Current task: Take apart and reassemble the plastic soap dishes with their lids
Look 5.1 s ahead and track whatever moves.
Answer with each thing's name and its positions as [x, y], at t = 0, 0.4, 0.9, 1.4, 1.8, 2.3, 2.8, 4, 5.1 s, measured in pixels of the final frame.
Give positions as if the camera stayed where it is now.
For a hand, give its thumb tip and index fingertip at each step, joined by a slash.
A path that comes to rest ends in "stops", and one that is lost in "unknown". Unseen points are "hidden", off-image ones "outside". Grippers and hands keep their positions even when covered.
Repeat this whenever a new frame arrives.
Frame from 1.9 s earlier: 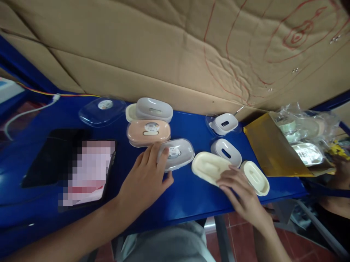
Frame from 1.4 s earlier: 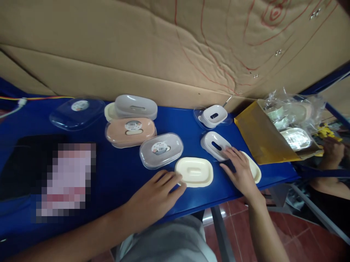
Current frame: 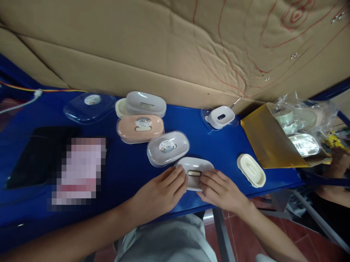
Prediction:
grey slotted soap dish body: [168, 149] [168, 149] [168, 149] [168, 149] [168, 149] [168, 149] [168, 149] [168, 149] [184, 136]
clear lid with sticker: [168, 147] [168, 147] [168, 147] [168, 147] [168, 147] [168, 147] [168, 147] [168, 147] [184, 134]
grey slotted soap dish body: [195, 172] [194, 172] [194, 171] [195, 171] [195, 173] [195, 178] [194, 176] [192, 178] [197, 115]
clear lid with sticker: [211, 118] [211, 118] [211, 118] [211, 118] [211, 118] [210, 121] [212, 156] [192, 174] [197, 112]
left hand: [182, 188]/[187, 179] [183, 188]/[187, 181] [183, 186]/[186, 182] [183, 184]/[187, 181] [183, 186]/[189, 177] [185, 194]/[188, 180] [183, 186]/[195, 176] [184, 187]/[193, 168] [174, 164]/[182, 146]
right hand: [198, 191]/[199, 188] [198, 191]/[196, 190] [199, 191]/[195, 188] [199, 193]/[196, 189] [198, 199]/[196, 192] [209, 136]/[209, 129] [230, 147]/[222, 147] [193, 195]/[182, 181] [218, 136]/[217, 122]

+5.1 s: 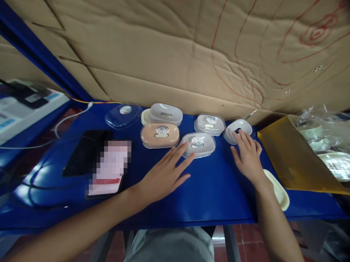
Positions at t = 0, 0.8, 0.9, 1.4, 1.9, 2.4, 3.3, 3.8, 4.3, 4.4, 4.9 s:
grey slotted soap dish body: [198, 146] [232, 149] [247, 160] stops
clear lid with sticker: [198, 143] [232, 147] [248, 158] stops
peach slotted soap dish body: [160, 136] [196, 153] [202, 149] [222, 144] stops
clear lid with sticker: [160, 132] [197, 150] [203, 146] [223, 141] stops
grey slotted soap dish body: [166, 114] [166, 114] [168, 116] [187, 152] [194, 153] [189, 157] [189, 158] [183, 167] [187, 165] [187, 166] [188, 164]
cream soap dish base: [147, 117] [147, 117] [149, 120] [162, 134] [157, 148] [169, 163] [191, 159] [185, 168] hidden hidden hidden
clear lid with sticker: [124, 115] [124, 115] [124, 115] [124, 115] [124, 115] [124, 115] [124, 115] [135, 117] [188, 162] stops
grey slotted soap dish body: [238, 131] [246, 131] stops
left hand: [187, 172]/[195, 155] [174, 142]/[181, 128] [166, 131]/[170, 116] [174, 161]/[176, 147] [165, 166]/[170, 150] [171, 171]/[176, 146] [186, 177]/[186, 151] [144, 126]/[137, 111] [183, 174]/[191, 155] [183, 178]/[192, 159] [186, 176]/[193, 158]
right hand: [232, 148]/[231, 133] [204, 165]/[200, 152] [210, 161]/[206, 147] [197, 176]/[192, 162] [198, 168]/[193, 160] [198, 171]/[189, 165] [202, 169]/[192, 164] [195, 179]/[187, 172] [198, 179]/[198, 156] [198, 178]/[194, 159] [199, 175]/[197, 162]

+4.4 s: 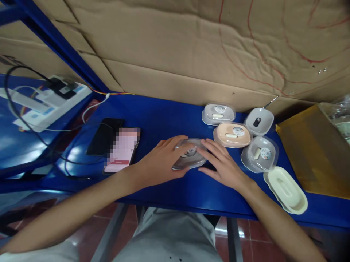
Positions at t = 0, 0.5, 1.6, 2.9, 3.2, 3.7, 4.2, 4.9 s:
grey slotted soap dish body: [189, 155] [191, 153] [190, 153] [164, 116] stops
clear lid with sticker: [189, 152] [191, 150] [189, 150] [164, 113] stops
cream soap dish base: [286, 190] [286, 190] [286, 190] [206, 161] [203, 161] [202, 162] [204, 162] [199, 159]
grey slotted soap dish body: [259, 122] [259, 122] [259, 122] [259, 122] [256, 122] [247, 121] [202, 157] [199, 155]
left hand: [185, 166]/[195, 148] [189, 165]/[196, 147] [188, 166]/[195, 148] [190, 171]/[193, 167] [187, 167]/[189, 167] [185, 169]/[189, 162] [189, 173]/[195, 147] [184, 166]/[192, 155]
right hand: [200, 168]/[196, 148] [201, 165]/[197, 150] [200, 164]/[197, 148] [267, 141]/[259, 131] [262, 131]/[262, 124] [248, 138]/[247, 128] [197, 173]/[193, 167] [195, 176]/[186, 167]

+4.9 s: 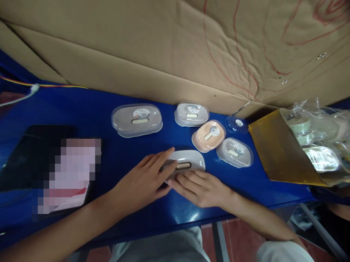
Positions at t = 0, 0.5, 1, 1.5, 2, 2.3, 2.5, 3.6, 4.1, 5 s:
grey slotted soap dish body: [235, 153] [235, 153] [235, 153] [235, 153] [235, 153] [235, 153] [235, 153] [235, 153] [235, 153] [238, 144]
clear lid with sticker: [236, 151] [236, 151] [236, 151] [236, 151] [236, 151] [236, 151] [236, 151] [236, 151] [245, 153] [247, 129]
peach slotted soap dish body: [208, 136] [208, 136] [208, 136] [208, 136] [208, 136] [208, 136] [208, 136] [223, 128] [224, 125] [224, 125]
clear lid with sticker: [210, 134] [210, 134] [210, 134] [210, 134] [210, 134] [210, 134] [210, 134] [225, 125] [225, 122] [225, 122]
grey slotted soap dish body: [184, 164] [184, 166] [183, 167] [180, 169] [176, 169] [175, 169] [176, 167] [177, 151] [176, 151] [187, 153]
clear lid with sticker: [237, 124] [238, 130] [247, 127] [178, 165] [175, 166] [174, 166] [174, 164] [178, 149] [177, 148] [195, 139]
left hand: [167, 180]/[176, 166] [167, 179]/[176, 166] [166, 180]/[178, 152] [169, 181]/[174, 145] [176, 183]/[177, 147] [174, 183]/[181, 151] [169, 180]/[178, 152] [170, 165]/[170, 147] [168, 163]/[172, 145] [178, 161]/[178, 151]
right hand: [182, 190]/[170, 183] [238, 137]/[239, 123] [246, 137]/[252, 120] [183, 184]/[181, 162] [183, 185]/[177, 159] [185, 186]/[179, 157] [192, 178]/[185, 150] [225, 140]/[226, 129] [232, 144]/[232, 128] [232, 147]/[232, 139]

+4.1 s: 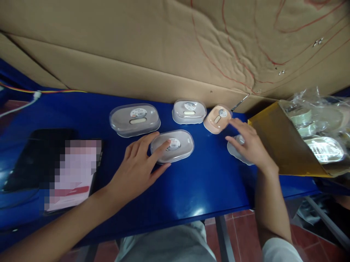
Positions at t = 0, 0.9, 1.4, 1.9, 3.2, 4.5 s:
grey slotted soap dish body: [241, 149] [237, 138] [241, 130] [251, 120] [277, 148] [277, 148]
clear lid with sticker: [243, 147] [244, 123] [244, 123] [244, 123] hidden hidden
grey slotted soap dish body: [189, 112] [189, 112] [189, 112] [189, 112] [184, 121] [179, 120]
clear lid with sticker: [190, 109] [190, 109] [190, 109] [190, 109] [186, 117] hidden
grey slotted soap dish body: [135, 120] [135, 120] [135, 120] [135, 120] [142, 121] [132, 127]
grey slotted soap dish body: [172, 147] [183, 149] [195, 153] [199, 157] [202, 171] [202, 171]
clear lid with sticker: [172, 144] [193, 154] stops
left hand: [166, 160]/[169, 142] [176, 157]/[176, 148] [190, 161]/[187, 159] [197, 165]/[193, 162] [149, 128]/[152, 121] [172, 139]/[178, 130]
right hand: [230, 138]/[229, 123] [231, 142]/[230, 134] [242, 134]/[236, 126] [249, 125]/[246, 116] [189, 116]/[184, 113] [182, 114]/[180, 118]

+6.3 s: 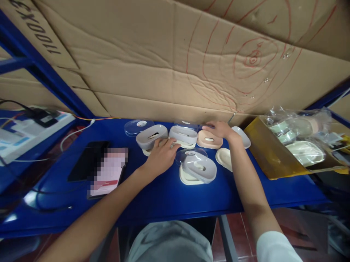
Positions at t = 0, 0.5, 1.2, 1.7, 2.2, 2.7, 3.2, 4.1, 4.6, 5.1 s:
peach slotted soap dish body: [209, 139] [210, 139] [211, 127] [207, 128] [211, 128] stops
grey slotted soap dish body: [151, 136] [151, 136] [151, 136] [151, 136] [151, 136] [151, 136] [151, 136] [151, 136] [151, 136] [141, 142]
cream soap dish base: [147, 151] [147, 151] [147, 151] [147, 151] [147, 151] [147, 151] [147, 151] [154, 146] [158, 180] [146, 190]
grey slotted soap dish body: [200, 168] [200, 168] [200, 168] [200, 168] [204, 164] [212, 161] [222, 144] stops
clear lid with sticker: [192, 156] [192, 156] [192, 156] [193, 156] [187, 152] [189, 150] [188, 151] [184, 160] [187, 153] [193, 152]
left hand: [173, 150]/[180, 147] [173, 150]/[181, 148] [181, 153]/[188, 148] [190, 166]/[195, 157] [185, 153]/[187, 147] [185, 158]/[190, 154] [186, 154]/[185, 142] [164, 162]/[165, 153] [160, 192]/[164, 182] [150, 200]/[154, 197]
right hand: [203, 127]/[205, 125] [210, 144]/[205, 141] [210, 120]/[206, 120] [211, 129]/[206, 129] [210, 157]/[199, 144] [215, 150]/[211, 148] [230, 139]/[222, 131] [192, 171]/[184, 157] [191, 162]/[186, 152] [160, 150]/[151, 146]

